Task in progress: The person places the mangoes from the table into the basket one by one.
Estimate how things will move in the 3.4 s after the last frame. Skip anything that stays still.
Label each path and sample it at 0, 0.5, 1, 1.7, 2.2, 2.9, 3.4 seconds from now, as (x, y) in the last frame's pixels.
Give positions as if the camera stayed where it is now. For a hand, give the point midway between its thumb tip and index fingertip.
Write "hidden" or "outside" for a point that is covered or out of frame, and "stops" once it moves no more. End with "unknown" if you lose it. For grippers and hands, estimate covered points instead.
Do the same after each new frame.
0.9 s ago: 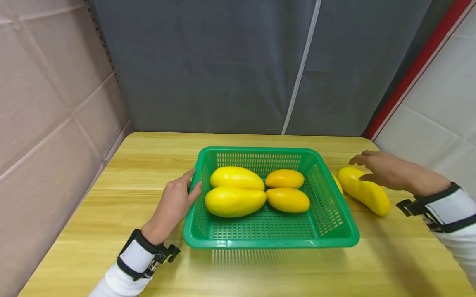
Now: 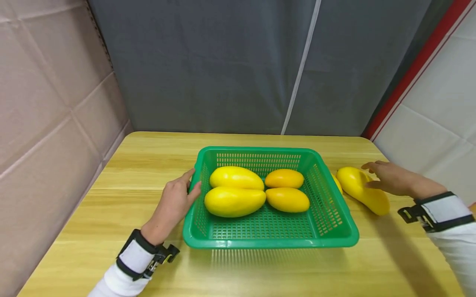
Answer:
large yellow mango: (363, 190) (363, 190) (363, 190) (363, 191) (369, 173) (313, 174) (273, 195)
right hand: (366, 178) (370, 176) (366, 183) (363, 183) (366, 167) (309, 169) (271, 189)

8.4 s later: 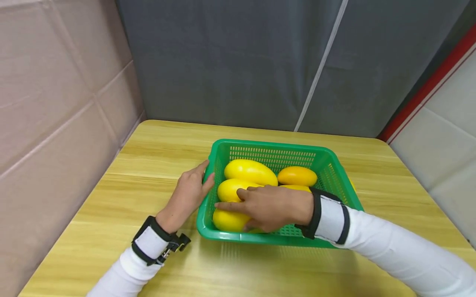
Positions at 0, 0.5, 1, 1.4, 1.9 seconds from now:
right hand: (230, 222) (231, 218) (229, 216) (236, 204) unknown

